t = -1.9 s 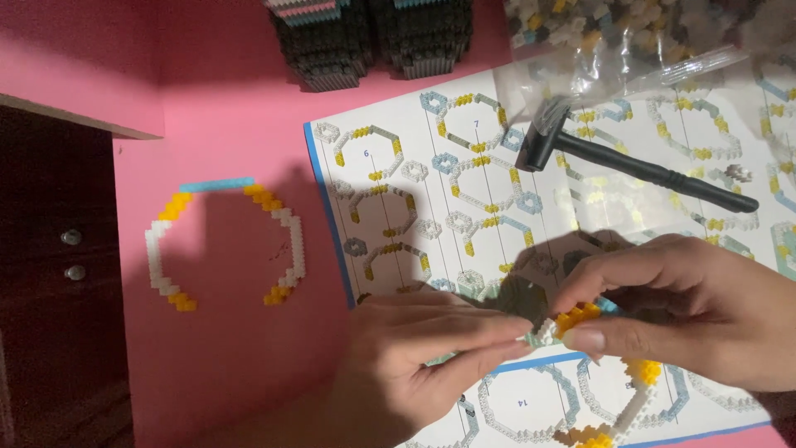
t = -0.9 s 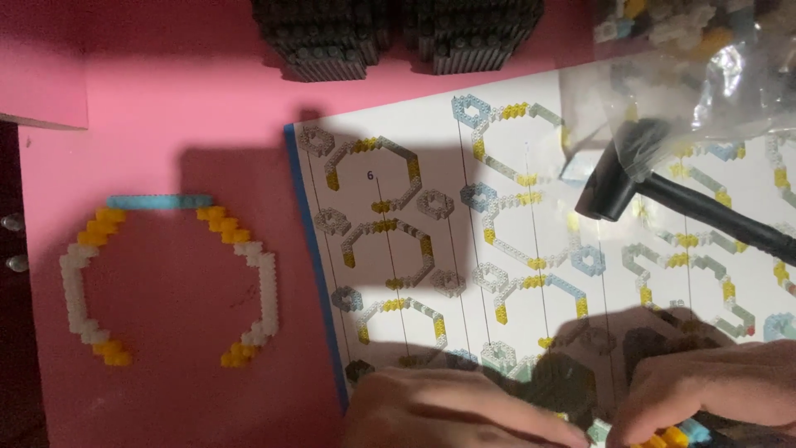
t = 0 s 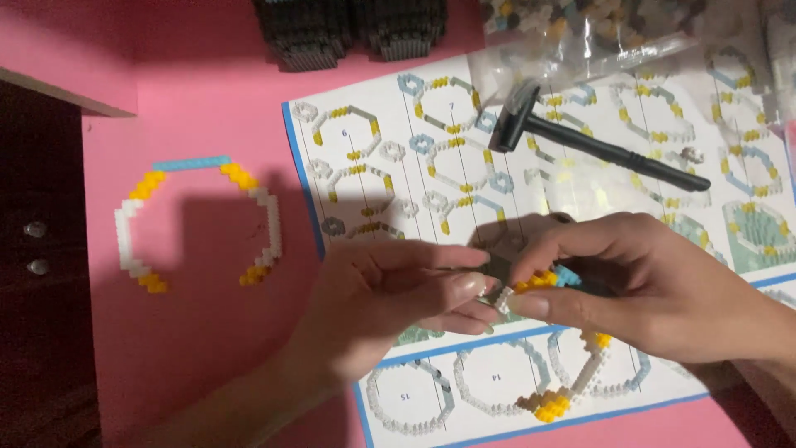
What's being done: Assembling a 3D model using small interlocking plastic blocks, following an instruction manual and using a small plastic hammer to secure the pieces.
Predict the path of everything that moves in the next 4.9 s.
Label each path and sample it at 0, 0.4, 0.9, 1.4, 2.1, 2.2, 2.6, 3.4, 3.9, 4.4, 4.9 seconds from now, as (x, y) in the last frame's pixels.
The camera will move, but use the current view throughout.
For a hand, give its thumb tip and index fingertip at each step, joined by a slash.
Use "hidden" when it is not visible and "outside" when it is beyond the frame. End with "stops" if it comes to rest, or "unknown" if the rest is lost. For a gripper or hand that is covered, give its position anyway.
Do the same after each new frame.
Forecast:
blue, yellow and white block arc: (563, 276) (559, 281) (552, 288) (545, 286) (543, 283) (544, 284) (544, 282) (546, 279) (543, 282) (544, 281) (582, 268)
left hand: (468, 289)/(486, 259) (467, 298)/(484, 264) (467, 307)/(485, 270) (468, 308)/(483, 270) (466, 306)/(473, 275) (466, 307)/(469, 278) (466, 304)/(467, 279) (465, 299)/(468, 277) (465, 302)/(457, 286) (466, 300)/(452, 287) (469, 285)/(464, 264)
right hand: (523, 304)/(511, 303) (518, 310)/(505, 300) (516, 321)/(496, 304) (509, 324)/(489, 304) (508, 321)/(489, 306) (507, 321)/(488, 307) (507, 318)/(492, 303) (510, 315)/(493, 298) (502, 315)/(493, 297) (498, 311)/(496, 305) (529, 297)/(504, 253)

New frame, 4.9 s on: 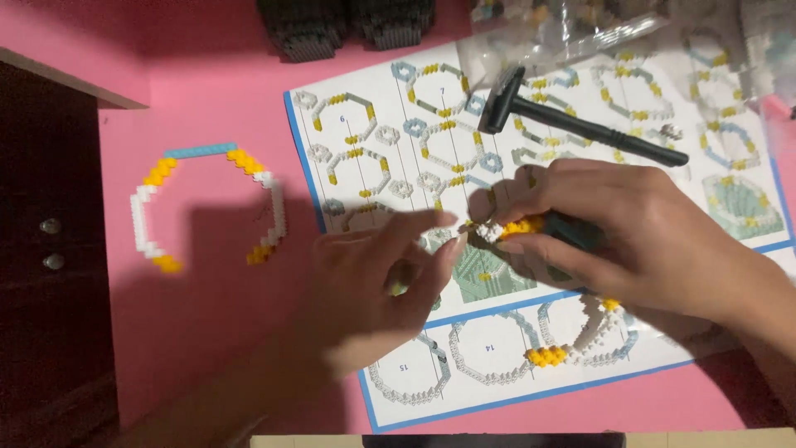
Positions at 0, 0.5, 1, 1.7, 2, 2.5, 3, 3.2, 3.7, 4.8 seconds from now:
small black plastic hammer: (572, 126) (552, 113) (584, 96) (580, 194) (564, 200) (585, 201) (561, 199) (576, 198) (559, 202) (570, 201)
blue, yellow and white block arc: (560, 227) (569, 235) (570, 237) (571, 241) stops
left hand: (456, 246)/(451, 227) (469, 259)/(471, 227) (465, 258)/(473, 230) (461, 254)/(467, 241) (463, 252)/(448, 258) (462, 251)/(463, 239) (459, 253)/(467, 241) (464, 253)/(465, 244) (462, 253)/(457, 250) (466, 260)/(453, 240)
right hand: (511, 255)/(489, 217) (584, 151)/(577, 122) (620, 116)/(627, 103) (618, 136)/(690, 186) (611, 142)/(679, 191) (622, 137)/(672, 194) (608, 132)/(680, 183) (617, 131)/(681, 184) (602, 132)/(668, 177) (598, 133)/(656, 186)

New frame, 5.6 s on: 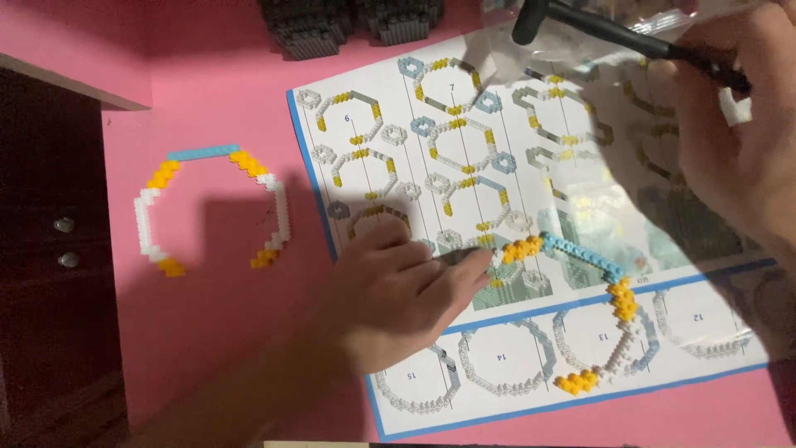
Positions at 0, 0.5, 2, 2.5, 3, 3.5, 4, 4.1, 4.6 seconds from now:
small black plastic hammer: (616, 34) (589, 97) (599, 85) stops
blue, yellow and white block arc: (582, 255) (585, 260) (570, 256) (575, 256) (578, 243) (573, 231) stops
left hand: (484, 269)/(482, 257) (492, 259)/(474, 262) (496, 269)/(505, 245) (503, 283)/(499, 250) (515, 287)/(493, 268) (512, 291)/(486, 287) (506, 290)/(488, 293) (511, 298)/(496, 298) (526, 314)/(527, 341)
right hand: (681, 57)/(683, 44) (625, 88)/(630, 121) (549, 260)/(550, 210) (553, 253)/(547, 209) (571, 225)/(569, 199) outside outside outside (607, 341)/(621, 322)

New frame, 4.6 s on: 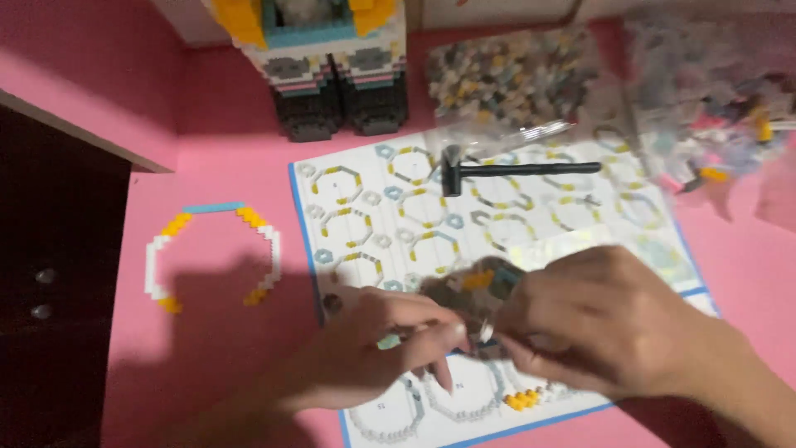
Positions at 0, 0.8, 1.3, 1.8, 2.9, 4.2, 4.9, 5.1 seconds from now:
blue, yellow and white block arc: (504, 276) (491, 289) (523, 300) (534, 328) (508, 285) (505, 286) stops
long white block piece: (485, 332) (447, 292) (428, 273) (432, 287) stops
left hand: (455, 329)/(461, 357) (413, 266)/(423, 272) (418, 274)/(439, 282) (422, 299)/(442, 294) (422, 291)/(444, 288) (425, 293)/(442, 291) stops
right hand: (503, 339)/(514, 327) (453, 309)/(472, 255) (480, 302)/(472, 274) (473, 288)/(453, 281) (462, 288)/(449, 281) (459, 288)/(452, 288) (456, 287)/(449, 294) (455, 289)/(448, 297)

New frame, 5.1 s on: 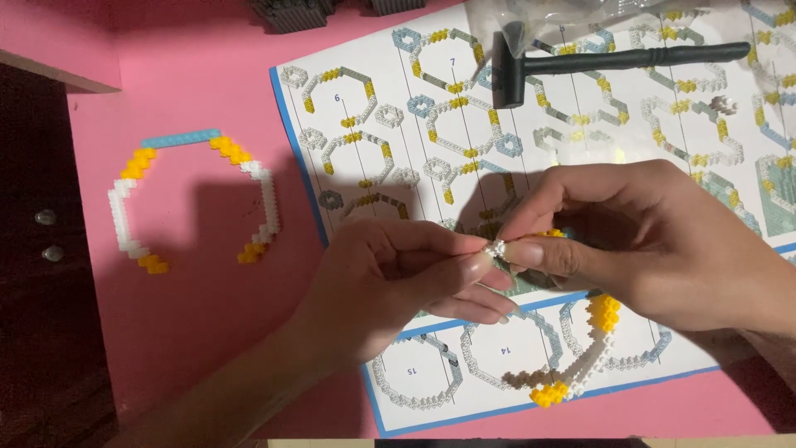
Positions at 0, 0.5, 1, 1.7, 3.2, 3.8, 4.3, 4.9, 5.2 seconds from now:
blue, yellow and white block arc: (565, 234) (563, 236) (558, 235) (553, 237) (591, 264) (594, 246) (598, 258) (560, 240) (563, 231)
left hand: (475, 263)/(494, 256) (479, 265)/(498, 260) (478, 263)/(494, 253) (473, 269)/(487, 252) (484, 260)/(490, 281) (481, 251)/(493, 266) (511, 277)/(501, 247) (503, 292)/(512, 266) (504, 299)/(514, 255)
right hand: (517, 251)/(505, 261) (511, 248)/(503, 265) (506, 247)/(501, 262) (506, 247)/(502, 262) outside outside outside (517, 325)/(542, 304) (518, 310)/(528, 286)

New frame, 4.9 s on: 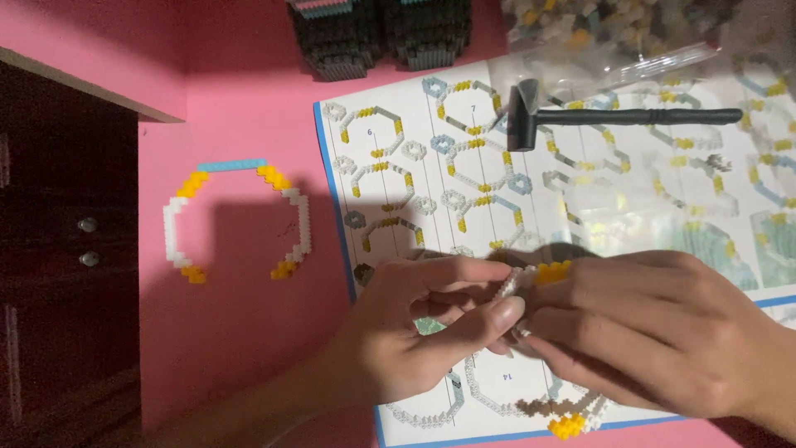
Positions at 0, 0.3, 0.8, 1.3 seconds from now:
long white block piece: (509, 285) (509, 282) (515, 272) (515, 267)
right hand: (520, 343)/(544, 325) (522, 332)/(532, 310) (521, 353)/(517, 310) (522, 308)/(512, 298)

